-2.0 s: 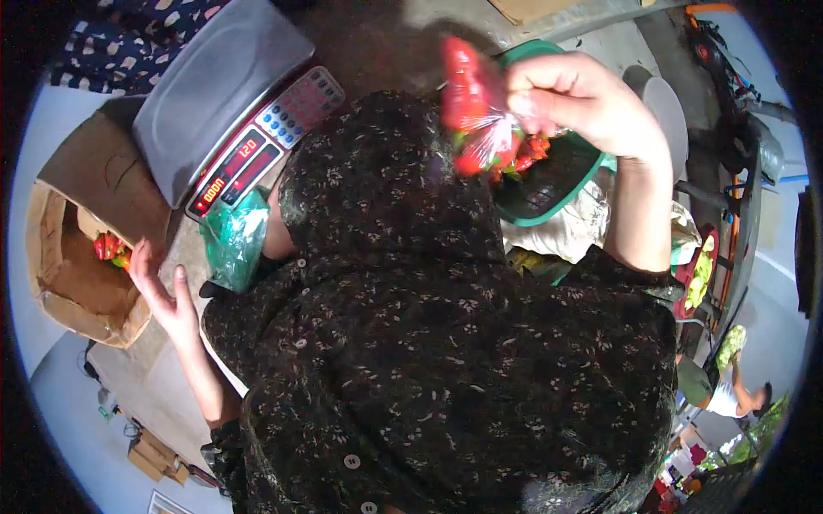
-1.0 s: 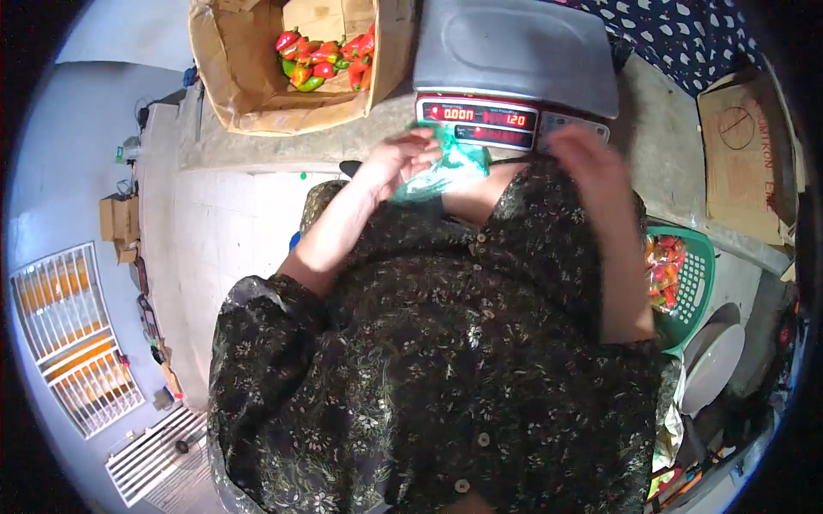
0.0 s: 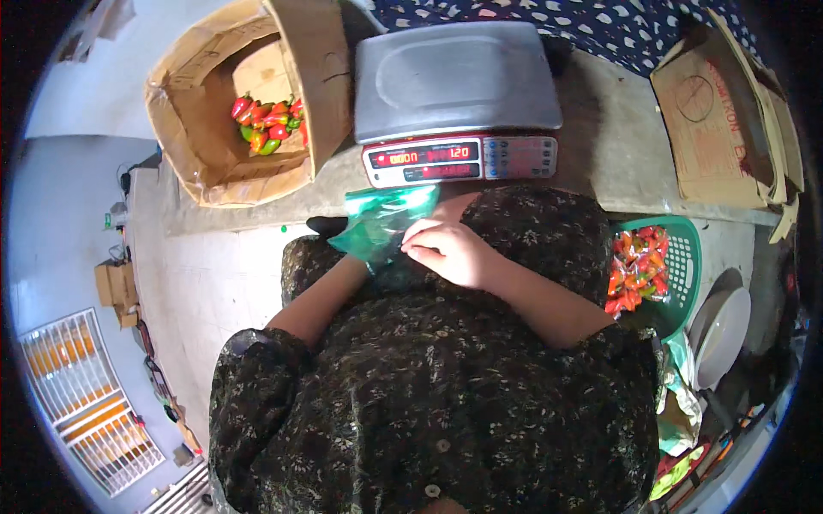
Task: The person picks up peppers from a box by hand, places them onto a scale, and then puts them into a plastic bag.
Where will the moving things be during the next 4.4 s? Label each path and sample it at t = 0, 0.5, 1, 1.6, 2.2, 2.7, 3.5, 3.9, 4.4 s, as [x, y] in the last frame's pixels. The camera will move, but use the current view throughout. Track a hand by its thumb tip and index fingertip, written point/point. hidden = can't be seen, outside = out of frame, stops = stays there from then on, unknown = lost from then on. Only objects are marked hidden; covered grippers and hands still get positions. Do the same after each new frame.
green plastic bag pack: [386, 225] [387, 228] [374, 219] [386, 232] [385, 227] [419, 250] [373, 251] [363, 262] [363, 262]
clear plastic bag: hidden [386, 268] [327, 227] [353, 204] [427, 344] [378, 294] [359, 320] [347, 286] [293, 225]
left hand: [402, 226]/[407, 215] [398, 261]/[399, 247] [268, 171]/[277, 168] [232, 187]/[230, 181] [371, 287]/[352, 229] [417, 316]/[436, 299] [379, 270]/[391, 225] [373, 195]/[339, 137] [197, 190]/[183, 183]
right hand: [413, 253]/[409, 247] [418, 269]/[399, 226] [409, 268]/[397, 228] [449, 176]/[445, 175] [385, 323]/[389, 320] [420, 214]/[406, 210] [429, 220]/[430, 184] [349, 312]/[337, 284] [381, 222]/[385, 232]

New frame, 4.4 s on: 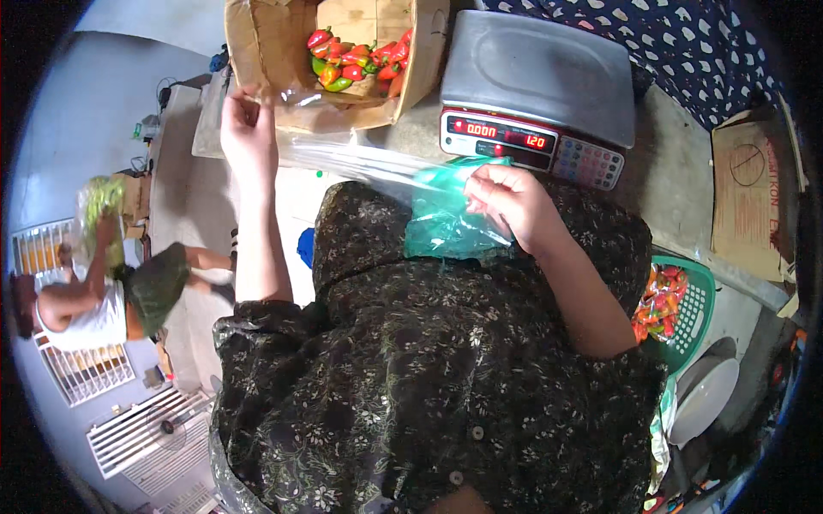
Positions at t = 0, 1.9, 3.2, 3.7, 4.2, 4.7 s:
clear plastic bag: [386, 161] [514, 197] [527, 184] [536, 177] [525, 159] [487, 152]
left hand: [270, 100]/[256, 89] [550, 222]/[560, 189] [508, 163]/[512, 154] [528, 182]/[526, 174] [518, 177]/[502, 182] [454, 131]/[455, 123]
right hand: [470, 186]/[467, 198] [536, 149]/[522, 174] [542, 133]/[525, 148] [540, 137]/[538, 151] [488, 184]/[477, 177] [515, 171]/[516, 182]

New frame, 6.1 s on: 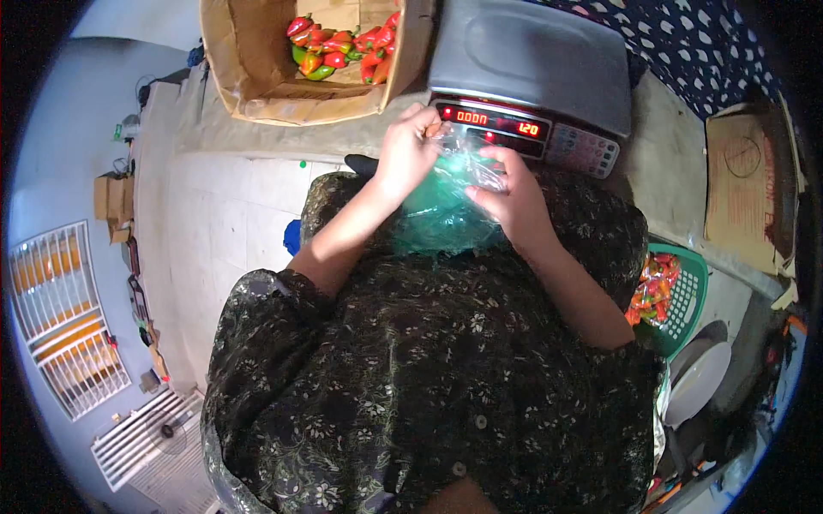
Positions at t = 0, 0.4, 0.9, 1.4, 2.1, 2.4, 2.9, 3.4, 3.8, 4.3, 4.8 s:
clear plastic bag: [465, 161] [482, 171] [491, 153] [448, 159] [448, 194] [447, 196] [434, 195] [421, 185] [421, 184] [464, 130] [455, 161]
green pepper: [320, 72] [320, 72] [320, 72] hidden hidden hidden [342, 92] [298, 13] [386, 28] [510, 16] [555, 45]
yellow-green pepper: [300, 54] [300, 54] [300, 54] [300, 54] hidden hidden hidden [253, 30] outside [510, 43] [482, 60]
plump red-orange pepper: hidden hidden hidden hidden hidden hidden hidden [264, 57] [334, 5] [520, 56] [528, 70]
left hand: [444, 129]/[430, 139] [465, 154]/[460, 143] [455, 188]/[467, 172] [336, 61]/[344, 55] [337, 58]/[295, 56] [341, 66]/[332, 51] [344, 71]/[347, 60] [266, 32]/[251, 16] outside [531, 66]/[530, 35] [573, 99]/[577, 48]
right hand: [475, 180]/[475, 162] [504, 170]/[496, 161] [517, 143]/[518, 127] [502, 179]/[479, 170] [482, 213]/[463, 209] [481, 213]/[462, 209] [473, 215]/[455, 210] [453, 211]/[438, 209] [452, 212]/[437, 208] [487, 136]/[477, 119] [471, 155]/[457, 144]

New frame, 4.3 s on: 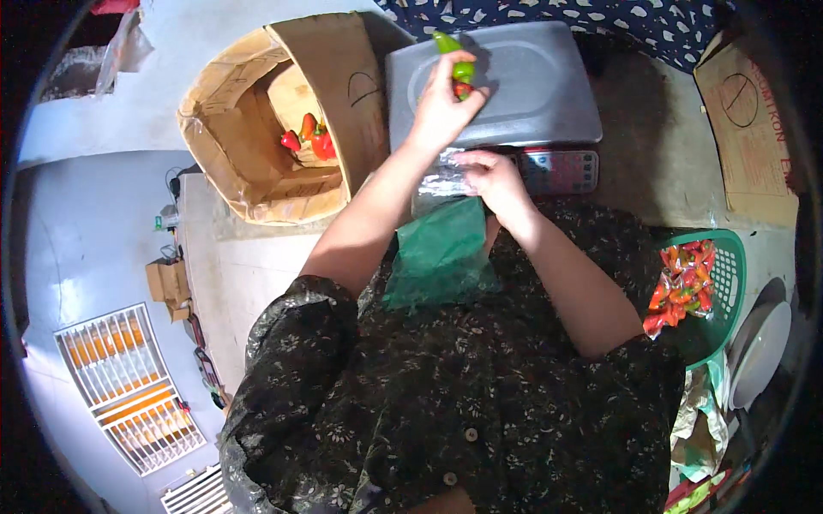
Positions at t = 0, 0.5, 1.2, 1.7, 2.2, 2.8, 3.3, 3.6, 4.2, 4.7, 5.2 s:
clear plastic bag: [444, 177] [444, 210] [423, 241] [423, 240] [426, 237] [414, 243] [419, 250] [420, 250] [416, 225] [436, 221] [447, 213]
green pepper: [447, 46] [499, 59] stops
yellow-green pepper: [463, 71] [441, 101] [431, 135] stops
plump red-orange pepper: [463, 90] [477, 101] [496, 117] stops
long red-orange pepper: hidden hidden hidden [294, 151] [321, 129] [452, 98] [425, 90] [425, 90] [445, 86] [436, 195] [438, 233]
small red and green pepper: hidden hidden hidden [267, 143] [293, 113] [434, 66] [364, 43] [351, 74] [387, 142] [412, 192] hidden
left hand: [482, 93]/[469, 61] [532, 113]/[516, 56] [342, 137]/[334, 120] [274, 143]/[283, 139] [315, 126]/[323, 101] [449, 76]/[433, 64] [371, 41]/[396, 37] [314, 61]/[363, 45] [456, 96]/[445, 74] [402, 176]/[442, 159] [450, 204]/[452, 208]
right hand: [467, 176]/[454, 162] [458, 200]/[442, 193] [469, 244]/[447, 241] [470, 239]/[448, 237] [469, 237]/[449, 236] [460, 244]/[437, 242] [464, 255]/[442, 252] [465, 256]/[441, 250] [456, 226]/[433, 218] [444, 224]/[429, 195] [446, 236]/[424, 195]

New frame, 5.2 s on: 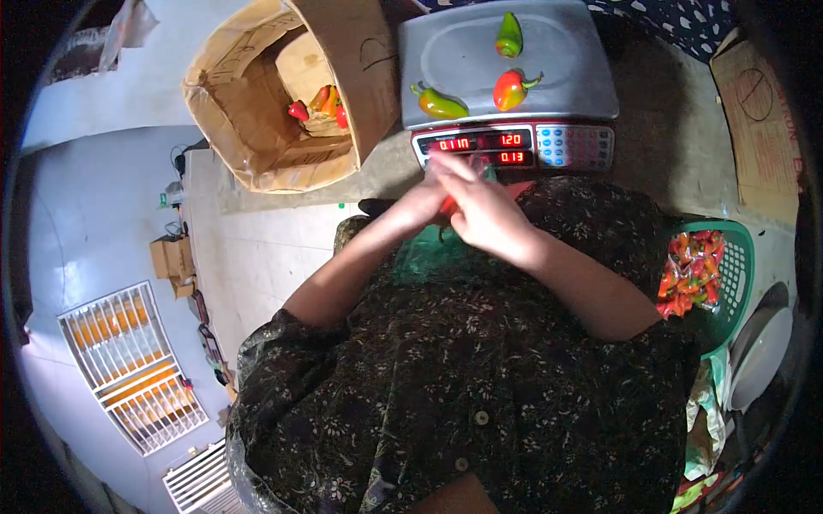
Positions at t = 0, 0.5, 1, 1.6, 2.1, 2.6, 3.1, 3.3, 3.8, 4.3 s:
clear plastic bag: [457, 186] [460, 174] [460, 180] [464, 161] [448, 162] [437, 151] [463, 144] [472, 144] [461, 164] [407, 220]
green pepper: [509, 35] [509, 35] [509, 35] [509, 35] [509, 35] [509, 35] [516, 38] [493, 31] [479, 99] [442, 252]
yellow-green pepper: [441, 104] [450, 109] [516, 75] [415, 136] [442, 172] [454, 171] [465, 171] [470, 171] [468, 187] [482, 242]
plump red-orange pepper: [511, 90] [511, 90] [476, 123] [422, 176] [459, 163] [477, 167] [495, 171] [502, 172] [478, 206] [430, 272]
long red-orange pepper: [447, 206] [495, 162] [485, 165] hidden hidden hidden hidden [466, 147] hidden hidden
left hand: [460, 178]/[462, 182] [432, 125]/[455, 101] [522, 91]/[514, 55] [407, 156]/[439, 119] [440, 143]/[459, 139] [463, 168]/[453, 154] [509, 45]/[510, 16] [500, 46]/[478, 25] [465, 150]/[467, 117] [362, 208]/[352, 194]
right hand: [456, 209]/[434, 166] [468, 205]/[436, 187] [470, 223]/[435, 213] [483, 171]/[462, 125] [473, 178]/[458, 120] [476, 171]/[456, 124] [485, 146]/[468, 134] [505, 127]/[489, 100] [475, 153]/[445, 105] [461, 175]/[401, 140]

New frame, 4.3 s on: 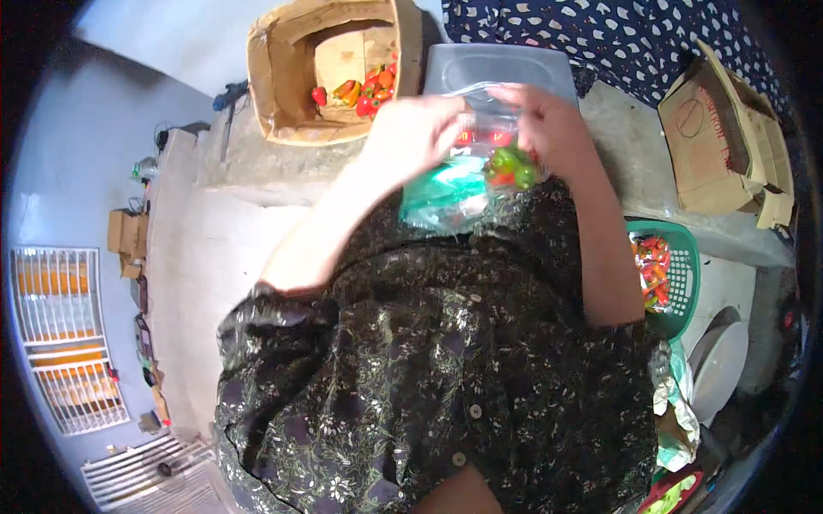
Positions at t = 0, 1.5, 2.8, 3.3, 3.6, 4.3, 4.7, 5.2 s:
clear plastic bag: [489, 141] [415, 246] [462, 218] [458, 204] [461, 194] [468, 181] [455, 199] [417, 197]
green pepper: [512, 162] [420, 255] [471, 217] [461, 221] [462, 217] [470, 193] [458, 211] [438, 240]
yellow-green pepper: [523, 175] [414, 302] hidden hidden hidden hidden hidden hidden
plump red-orange pepper: [502, 176] [397, 283] hidden [443, 227] [447, 224] [454, 218] [436, 231] [407, 252]
long red-orange pepper: hidden hidden [445, 218] [456, 188] [463, 175] hidden hidden hidden
left hand: [464, 125]/[452, 119] [391, 198]/[463, 205] [452, 232]/[453, 188] [436, 191]/[448, 199] [450, 210]/[449, 183] [457, 199]/[430, 157] [468, 215]/[477, 194] [398, 131]/[404, 86]
right hand: [529, 118]/[498, 93] [347, 190]/[281, 135] [477, 184]/[467, 151] [458, 218]/[479, 188] [456, 202]/[476, 170] [487, 151]/[482, 127] [447, 229]/[431, 185] [443, 201]/[436, 195]

